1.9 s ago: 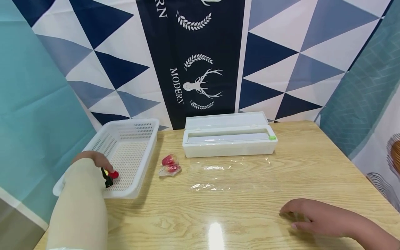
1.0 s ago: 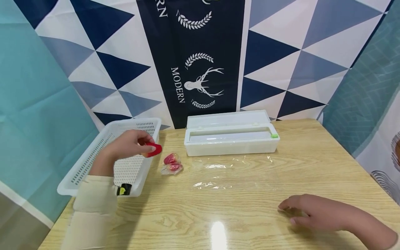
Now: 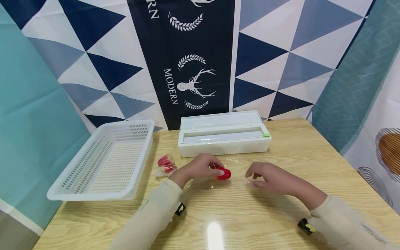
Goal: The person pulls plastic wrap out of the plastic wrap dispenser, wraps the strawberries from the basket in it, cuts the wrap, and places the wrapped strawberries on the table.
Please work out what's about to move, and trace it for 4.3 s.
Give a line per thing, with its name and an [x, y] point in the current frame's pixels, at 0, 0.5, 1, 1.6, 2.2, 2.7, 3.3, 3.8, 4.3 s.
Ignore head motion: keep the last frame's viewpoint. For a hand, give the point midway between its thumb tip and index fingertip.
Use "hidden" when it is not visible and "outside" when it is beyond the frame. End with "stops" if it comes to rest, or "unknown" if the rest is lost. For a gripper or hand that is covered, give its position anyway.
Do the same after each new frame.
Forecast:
left hand: [229, 171] [235, 175] [235, 176] [207, 188] [191, 190] [193, 185] [193, 182] [192, 171] [232, 180]
right hand: [255, 180] [238, 179] [239, 179] [263, 188] [279, 188] [276, 180] [273, 178] stops

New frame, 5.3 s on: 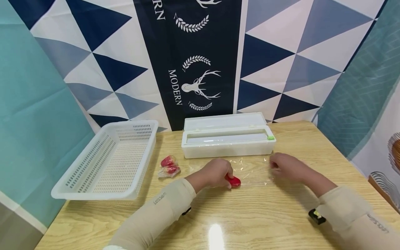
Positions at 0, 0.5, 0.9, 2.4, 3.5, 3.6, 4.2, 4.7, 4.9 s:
red strawberry: [233, 182] [232, 180] [230, 180] [230, 181] [230, 179] [230, 179] [229, 179] [232, 178] [230, 174]
clear plastic wrap sheet: [238, 172] [232, 172] [229, 173] [220, 173] [229, 171] [229, 170] [228, 170] [230, 166] [230, 166]
left hand: [237, 183] [238, 184] [230, 181] [191, 177] [234, 180] [234, 179] [232, 171] [233, 180] [233, 176]
right hand: [276, 172] [241, 182] [240, 182] [239, 182] [239, 182] [239, 181] [239, 178] [239, 175] [240, 168]

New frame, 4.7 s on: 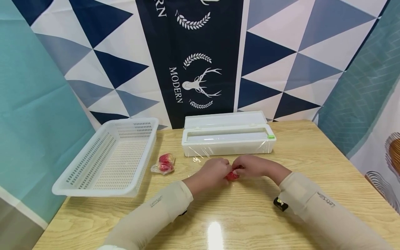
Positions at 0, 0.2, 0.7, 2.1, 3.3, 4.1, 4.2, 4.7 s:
red strawberry: [232, 176] [230, 172] [230, 168] [230, 157] stops
clear plastic wrap sheet: [231, 165] [230, 164] [230, 163] [230, 154] [238, 152] stops
left hand: [233, 178] [233, 174] [233, 167] [235, 158] stops
right hand: [240, 174] [240, 166] [237, 172] [238, 160] [278, 155] [276, 154] [277, 153] [259, 151]

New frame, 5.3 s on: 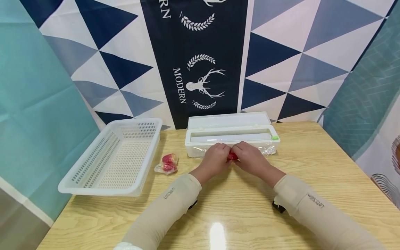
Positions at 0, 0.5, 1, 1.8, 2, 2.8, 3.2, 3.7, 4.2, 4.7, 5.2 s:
clear plastic wrap sheet: [233, 154] [225, 152] [225, 152] [225, 152] [224, 152] [223, 152] [224, 151] [224, 151] [230, 152] [235, 151] [214, 152]
left hand: [236, 156] [201, 148] [203, 150] [199, 149] [197, 151] [204, 153] [203, 155] [204, 155] [202, 155] [213, 147] [257, 140]
right hand: [239, 157] [239, 159] [240, 159] [240, 159] [240, 159] [238, 157] [238, 157] [237, 156] [254, 151] [277, 145] [282, 138]

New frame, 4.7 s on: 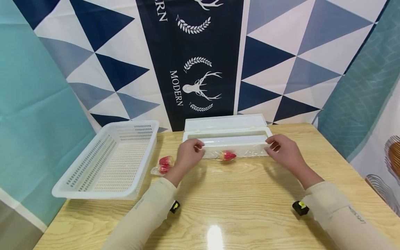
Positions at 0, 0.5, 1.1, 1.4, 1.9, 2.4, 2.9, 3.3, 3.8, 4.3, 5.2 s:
clear plastic wrap sheet: [231, 153] [211, 153] stops
left hand: [210, 148] [254, 142] [276, 138] [278, 140] [278, 140] [276, 141] [266, 142] [259, 140] [243, 141] [226, 142] [207, 142]
right hand: [273, 146] [278, 140] [274, 141] stops

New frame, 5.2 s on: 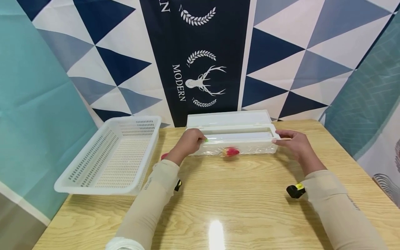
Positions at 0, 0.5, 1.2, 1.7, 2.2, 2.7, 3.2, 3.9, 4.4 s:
red strawberry: [231, 151] [231, 151] [231, 151] [231, 151] [231, 151] [240, 163] [236, 164] [235, 162] [234, 166]
clear plastic wrap sheet: [233, 150] [233, 150] [233, 150] [233, 150] [233, 150] [242, 163] [236, 165] [235, 162] [234, 166]
left hand: [211, 139] [202, 140] [190, 141] [202, 145] [231, 151] [243, 162] [241, 164] stops
right hand: [279, 136] [277, 136] [277, 136] [284, 152] [281, 153] [247, 160] [243, 163] [244, 161] [245, 159]

